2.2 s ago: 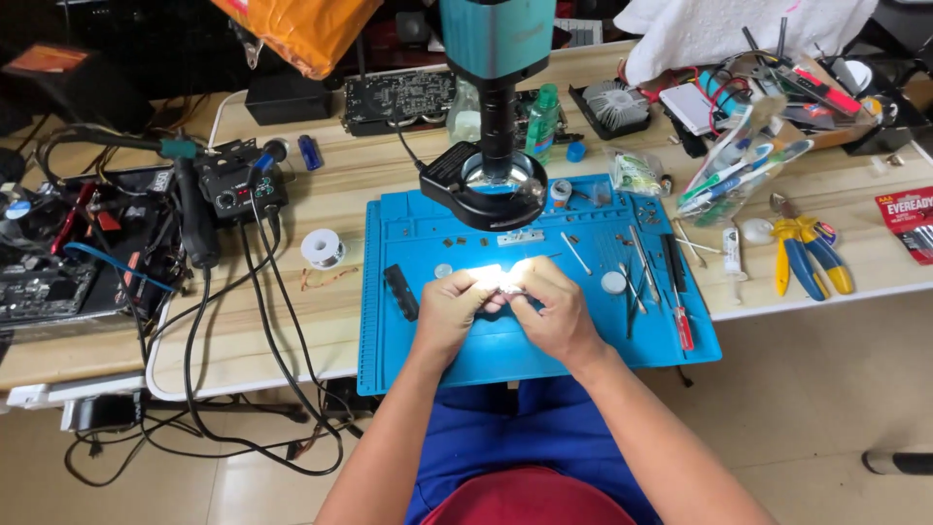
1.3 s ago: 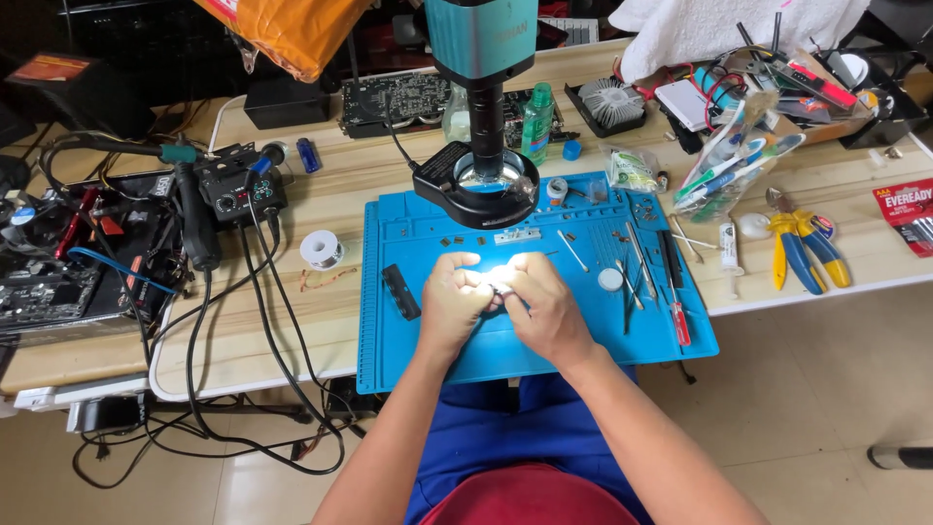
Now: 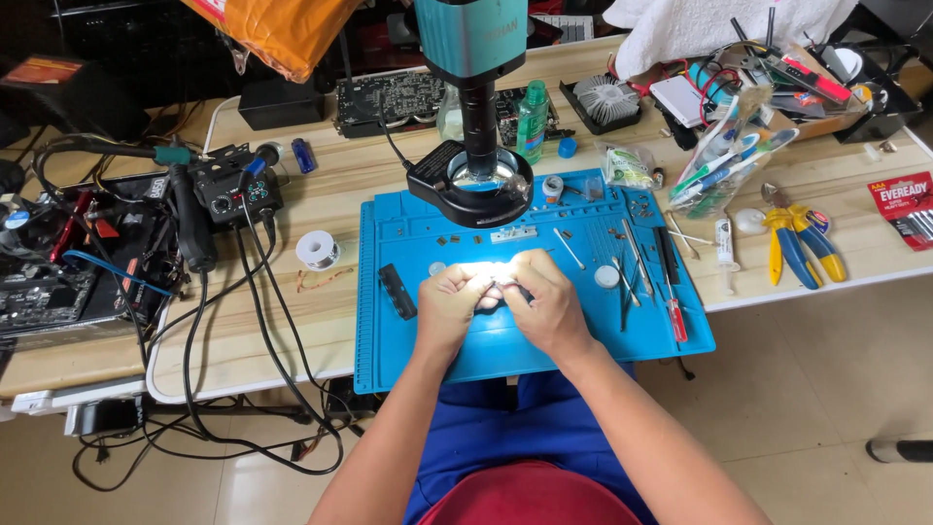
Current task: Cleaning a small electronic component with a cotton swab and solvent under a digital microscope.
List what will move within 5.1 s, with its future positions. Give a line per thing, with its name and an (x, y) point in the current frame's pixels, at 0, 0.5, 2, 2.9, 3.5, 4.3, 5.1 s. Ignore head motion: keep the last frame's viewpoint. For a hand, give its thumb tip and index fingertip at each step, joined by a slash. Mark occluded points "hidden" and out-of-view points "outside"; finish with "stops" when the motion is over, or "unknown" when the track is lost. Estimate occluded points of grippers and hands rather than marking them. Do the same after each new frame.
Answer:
crumpled white tissue: (501, 274) (499, 276) (522, 261) (345, 305) stops
left hand: (490, 277)/(493, 272) (483, 283)/(484, 263) (477, 284)/(482, 263) (491, 281)/(493, 266) (470, 282)/(472, 264) (487, 290)/(484, 277) (480, 294)/(485, 284)
right hand: (510, 278)/(509, 289) (513, 282)/(517, 297) (510, 267)/(507, 263) (513, 282)/(504, 259) (517, 285)/(512, 274) (504, 293)/(498, 281) (503, 292)/(500, 283)

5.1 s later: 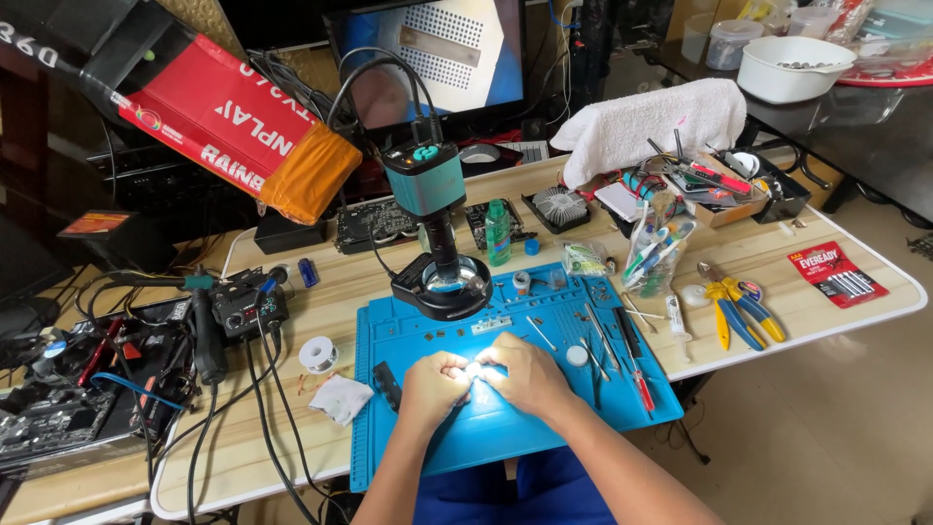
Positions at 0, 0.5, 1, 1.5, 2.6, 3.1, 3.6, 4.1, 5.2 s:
left hand: (463, 378)/(468, 369) (469, 372)/(461, 366) (475, 372)/(466, 369) (479, 372)/(467, 371) (482, 371)/(466, 378) (481, 377)/(468, 380) (472, 380)/(468, 378) stops

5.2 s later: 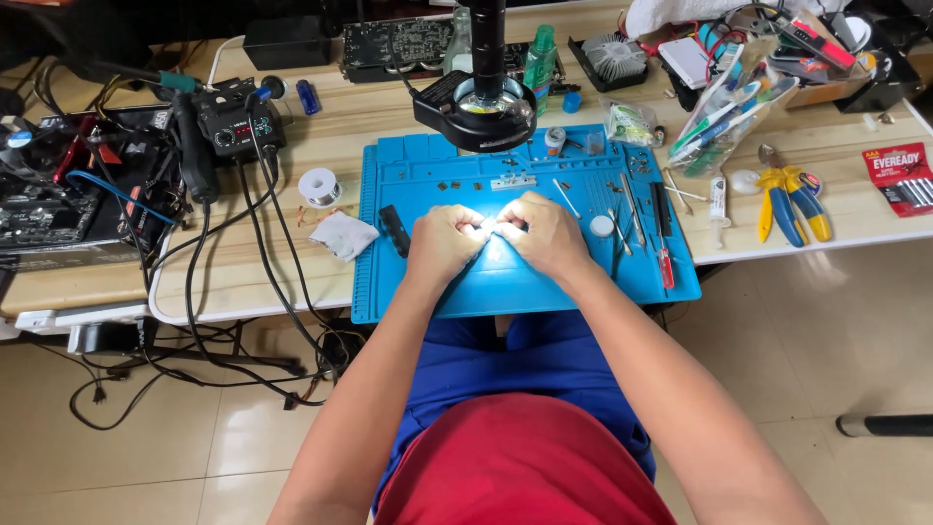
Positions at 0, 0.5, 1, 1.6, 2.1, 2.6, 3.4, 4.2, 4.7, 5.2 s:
small perforated metal stencil: (488, 226) (489, 225) (489, 228) (492, 233) (469, 213) hidden hidden hidden (480, 226) (485, 236)
left hand: (482, 229)/(482, 221) (482, 225)/(479, 220) (482, 227)/(481, 220) (485, 238)/(487, 232) (468, 214)/(473, 219) (436, 208)/(443, 209) (481, 177)/(475, 171) (477, 225)/(484, 223) (479, 225)/(484, 222) (487, 241)/(485, 235)
right hand: (500, 230)/(503, 226) (502, 226)/(509, 229) (503, 226)/(510, 231) (502, 233)/(510, 235) (574, 184)/(564, 191) (563, 187)/(556, 190) (563, 188)/(556, 193) (559, 188)/(552, 190) (546, 194)/(541, 196) (536, 203)/(531, 205)

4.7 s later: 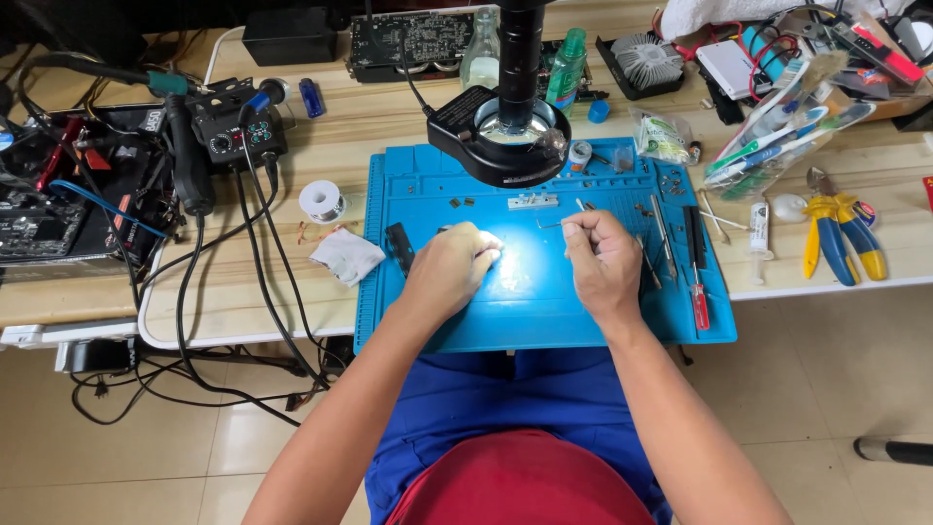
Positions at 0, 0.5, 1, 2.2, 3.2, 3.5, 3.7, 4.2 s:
white flux syringe: (760, 233) (760, 233) (760, 233) (760, 233) (760, 233) (760, 233) (764, 226) (783, 253)
left hand: (494, 254)/(500, 250) (502, 275)/(500, 267) (502, 261)/(502, 255) (507, 264)/(492, 255) (510, 264)/(493, 257) (512, 264)/(493, 255) (508, 263)/(492, 254) (499, 265)/(490, 246)
right hand: (570, 227)/(564, 227) (558, 235)/(553, 237) (556, 235)/(552, 239) (558, 235)/(553, 239) (641, 339)/(636, 342) (754, 270)/(776, 237) (746, 270)/(764, 236) (781, 289)/(788, 282)

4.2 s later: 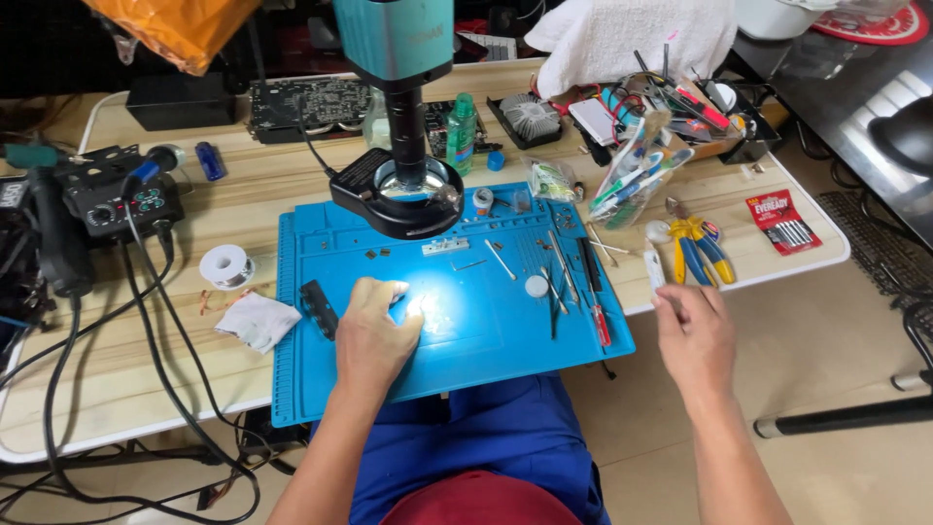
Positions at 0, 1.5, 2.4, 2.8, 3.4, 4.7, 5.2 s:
white flux syringe: (655, 270) (326, 213) (321, 185) (318, 179) (315, 181) (435, 303) (454, 302)
blue silicone work mat: (456, 295) (454, 303) (443, 285) (439, 279) (439, 274) stops
left hand: (415, 309)/(404, 292) (333, 222)/(330, 200) (322, 195)/(310, 183) (318, 192)/(309, 180) (320, 190)/(310, 173) (428, 292)/(433, 293) (409, 293)/(405, 289)
right hand: (657, 301)/(661, 294) (500, 197)/(508, 194) (480, 174)/(497, 178) (480, 168)/(493, 173) (486, 161)/(488, 162) (441, 353)/(435, 303) (489, 314)/(463, 293)

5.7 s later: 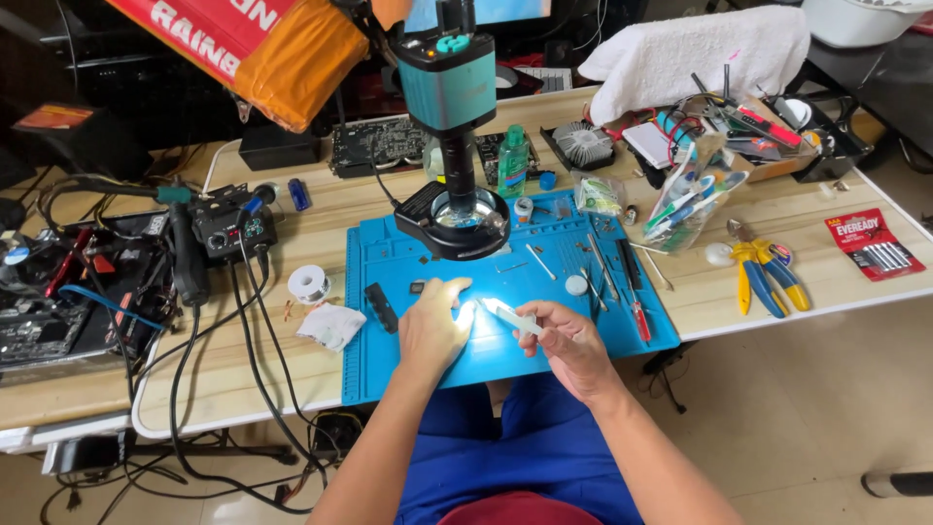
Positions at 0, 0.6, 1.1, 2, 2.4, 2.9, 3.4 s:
left hand: (469, 307)/(471, 291) (480, 311)/(475, 299) (482, 312)/(472, 313) (477, 316)/(472, 311) (478, 315)/(478, 309) (484, 316)/(481, 305) (479, 315)/(473, 311)
right hand: (539, 333)/(520, 311) (543, 332)/(524, 309) (547, 334)/(525, 310) (548, 336)/(528, 315) (554, 337)/(531, 315) (569, 340)/(540, 315) (570, 342)/(542, 317)

